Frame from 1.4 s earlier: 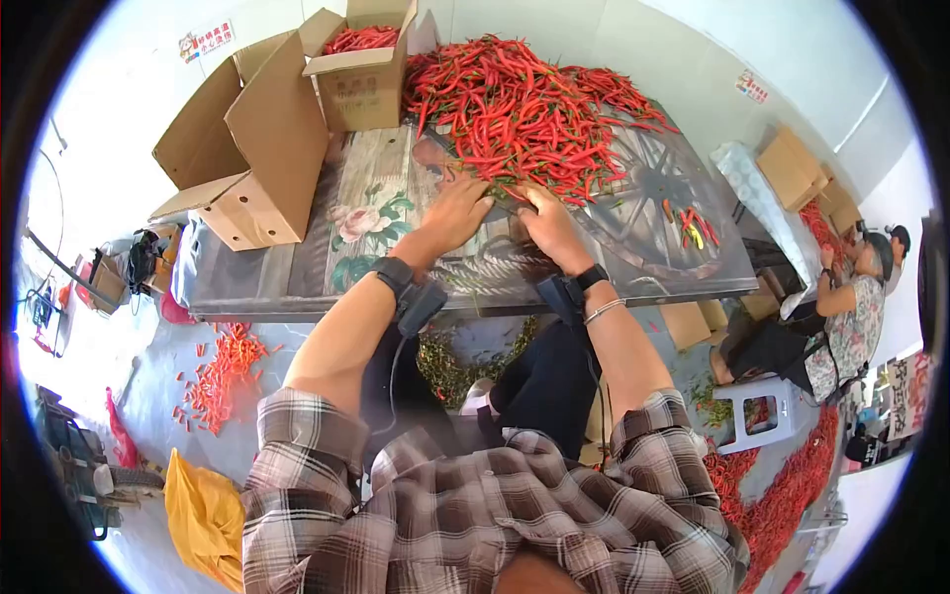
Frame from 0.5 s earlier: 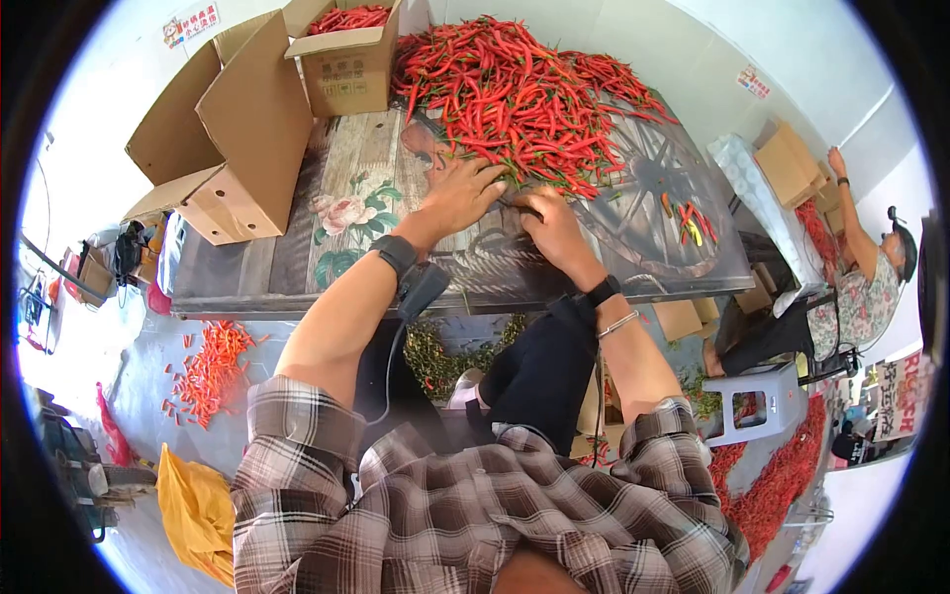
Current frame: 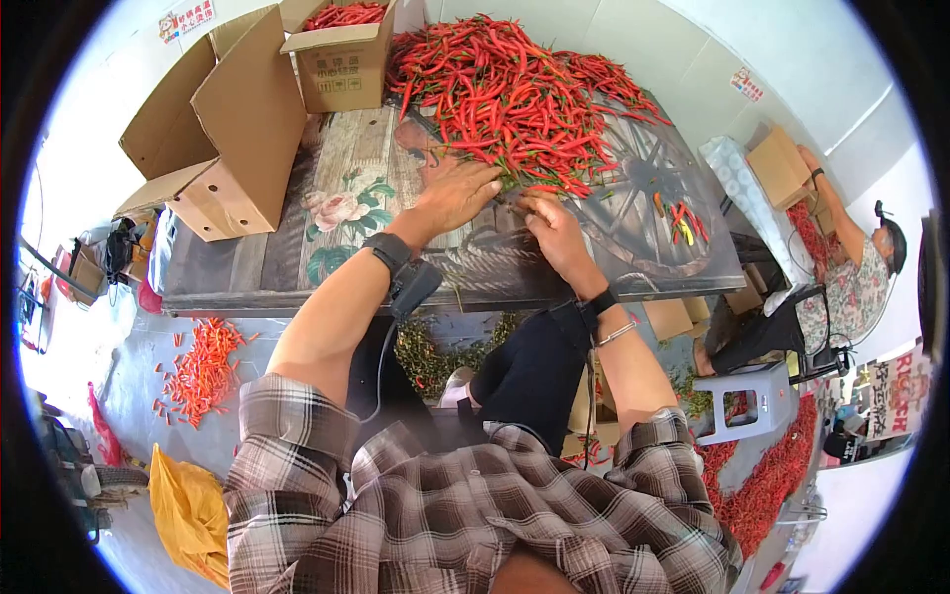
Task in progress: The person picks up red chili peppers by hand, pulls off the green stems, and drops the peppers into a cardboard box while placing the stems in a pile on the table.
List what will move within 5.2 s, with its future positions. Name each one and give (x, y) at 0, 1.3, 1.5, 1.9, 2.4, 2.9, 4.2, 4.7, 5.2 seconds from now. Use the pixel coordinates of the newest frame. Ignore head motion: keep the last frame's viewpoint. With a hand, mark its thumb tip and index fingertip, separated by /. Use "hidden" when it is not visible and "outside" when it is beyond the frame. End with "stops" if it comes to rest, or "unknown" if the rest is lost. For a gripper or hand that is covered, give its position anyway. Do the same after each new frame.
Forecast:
clump of green chili stems: (514, 184) (532, 223) (534, 230) (539, 254) (537, 271) (510, 320) hidden hidden hidden
left hand: (496, 188)/(499, 167) (518, 227)/(528, 193) (524, 236)/(535, 207) (523, 288)/(535, 266) (508, 333)/(517, 307) (469, 348)/(477, 332) (419, 258)/(405, 271) (451, 150)/(452, 125) (446, 133)/(449, 135)
right hand: (530, 219)/(524, 202) (549, 211)/(536, 196) (549, 213)/(536, 198) (549, 211)/(534, 201) (545, 213)/(530, 203) (519, 259)/(512, 247) (535, 257)/(533, 254) (521, 213)/(520, 203) (494, 174)/(494, 168)

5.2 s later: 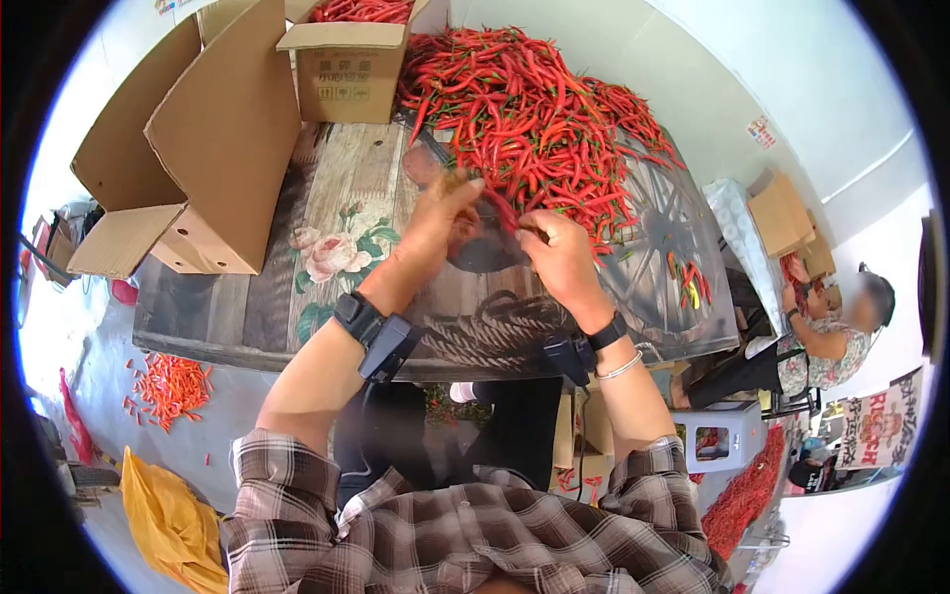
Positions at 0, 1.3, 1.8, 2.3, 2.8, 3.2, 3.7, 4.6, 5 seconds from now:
bunch of red chili peppers: (497, 206) (434, 171) (469, 191) (460, 190) (459, 194) (476, 207) (458, 212) (459, 204) (464, 222)
left hand: (472, 179)/(472, 177) (432, 161)/(450, 163) (488, 193)/(498, 205) (465, 175)/(481, 185) (471, 178)/(461, 193) (495, 198)/(490, 210) (470, 179)/(470, 193) (465, 173)/(470, 196) (487, 192)/(480, 197)
right hand: (522, 237)/(522, 228) (476, 159)/(478, 166) (489, 180)/(498, 180) (564, 168)/(555, 182) (519, 233)/(530, 231) (511, 226)/(520, 232) (540, 257)/(558, 258) (544, 248)/(529, 230) (561, 216)/(564, 208)

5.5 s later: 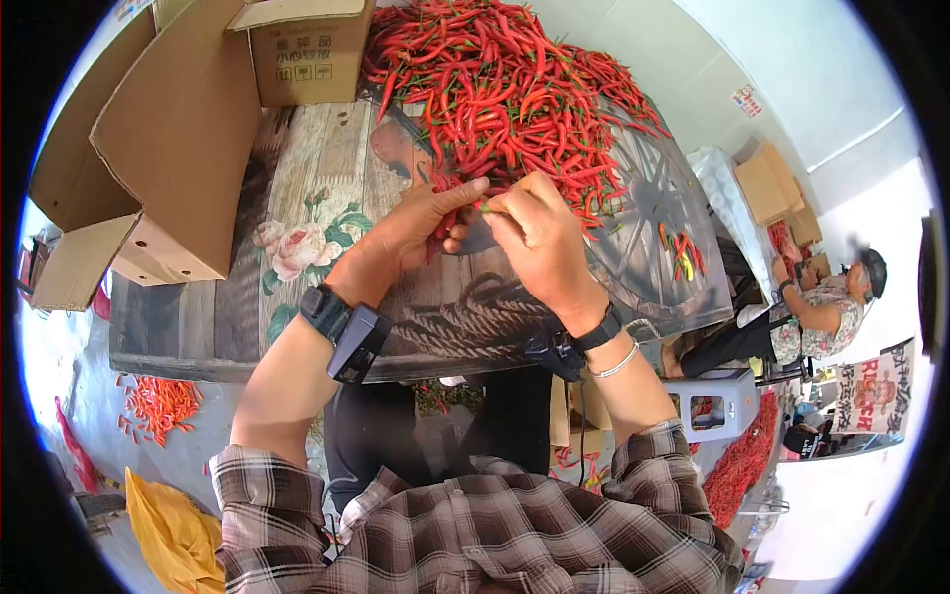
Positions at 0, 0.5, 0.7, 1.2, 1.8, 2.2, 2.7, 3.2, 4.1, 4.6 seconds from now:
bunch of red chili peppers: (447, 212) (458, 181) (434, 175) (445, 208) (456, 198) (433, 180) (437, 189) (465, 201) (450, 192) (455, 200)
left hand: (483, 181)/(474, 198) (496, 184)/(484, 190) (470, 163)/(463, 179) (464, 162)/(472, 187) (484, 182)/(478, 196) (458, 158)/(460, 176) (460, 173)/(460, 178) (486, 188)/(487, 209) (482, 187)/(477, 192) (493, 201)/(484, 203)
right hand: (494, 218)/(501, 212) (513, 194)/(516, 192) (568, 176)/(562, 178) (537, 225)/(550, 231) (500, 235)/(511, 246) (534, 197)/(544, 201) (539, 194)/(541, 178) (501, 220)/(496, 185) (512, 192)/(527, 203) (494, 223)/(500, 216)

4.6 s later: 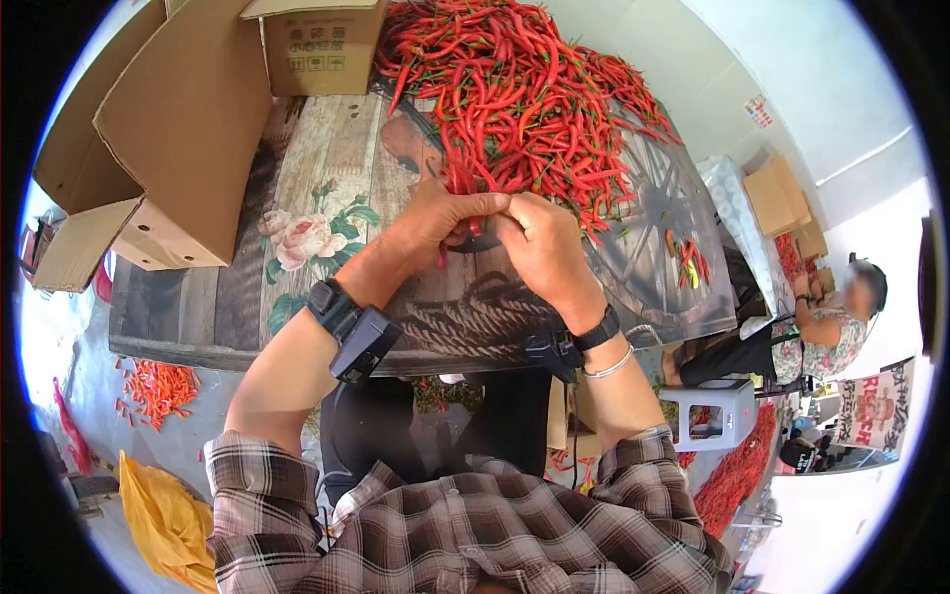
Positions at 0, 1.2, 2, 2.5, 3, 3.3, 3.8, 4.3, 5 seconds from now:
bunch of red chili peppers: (463, 196) (458, 186) (450, 188) (441, 166) (418, 167) (422, 166) (426, 174) (428, 168) (466, 196)
left hand: (501, 199)/(492, 201) (494, 180)/(488, 192) (481, 173)/(484, 184) (481, 158)/(477, 172) (417, 123)/(425, 140) (426, 126)/(436, 142) (437, 145)/(443, 146) (443, 146)/(452, 143) (493, 181)/(497, 177)
right hand: (501, 221)/(508, 215) (552, 198)/(563, 222) (524, 210)/(529, 211) (530, 194)/(539, 209) (478, 220)/(480, 199) (513, 205)/(513, 186) (486, 189)/(469, 169) (497, 157)/(498, 154) (511, 156)/(498, 169)

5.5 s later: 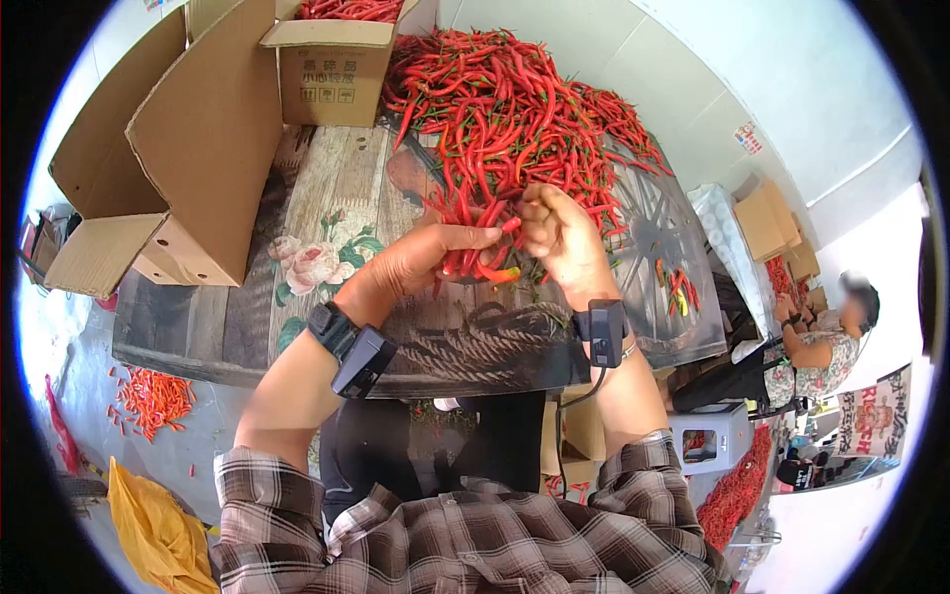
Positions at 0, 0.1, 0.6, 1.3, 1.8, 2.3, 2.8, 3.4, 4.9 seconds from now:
bunch of red chili peppers: (472, 235) (474, 236) (480, 251) (455, 218) (441, 188) (461, 204) (456, 223) (479, 218) hidden
left hand: (498, 232)/(510, 225) (498, 236)/(512, 229) (507, 255)/(516, 250) (453, 176)/(469, 188) (454, 189)/(452, 191) (467, 207)/(467, 166) (462, 180)/(461, 164) (431, 159)/(446, 158) (408, 189)/(405, 167)
right hand: (552, 182)/(530, 194) (538, 196)/(513, 205) (526, 211)/(517, 217) (517, 195)/(499, 191) (449, 203)/(434, 199) (470, 187)/(453, 181) (463, 191)/(453, 185) (488, 182)/(473, 178) (522, 233)/(508, 222)

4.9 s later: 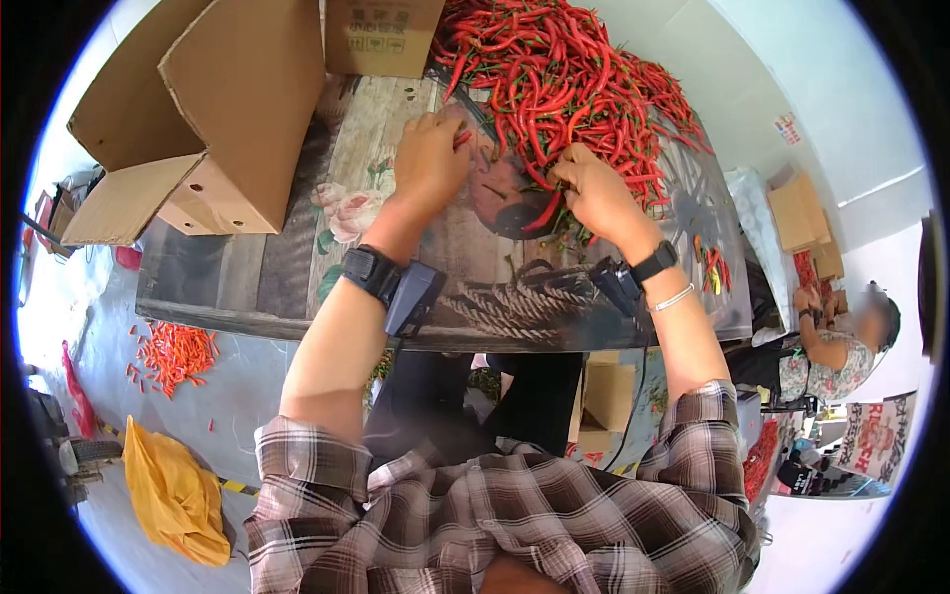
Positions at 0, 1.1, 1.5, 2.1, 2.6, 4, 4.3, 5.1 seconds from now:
bunch of red chili peppers: (462, 138) (517, 157) (500, 145) (474, 144) (472, 138) (514, 158) (526, 174) (535, 180)
left hand: (461, 141)/(458, 119) (539, 173)/(538, 158) (518, 142)/(513, 143) (468, 111)/(482, 131) (485, 127)/(488, 139) (535, 154)/(527, 163) (534, 159)/(524, 177) (543, 176)/(535, 191)
right hand: (573, 194)/(559, 182) (553, 175)/(544, 159) (525, 179)/(533, 173) (554, 173)/(547, 167) (535, 153)/(544, 154) (540, 186)/(555, 193) (543, 202)/(555, 213) (541, 234)/(551, 238)

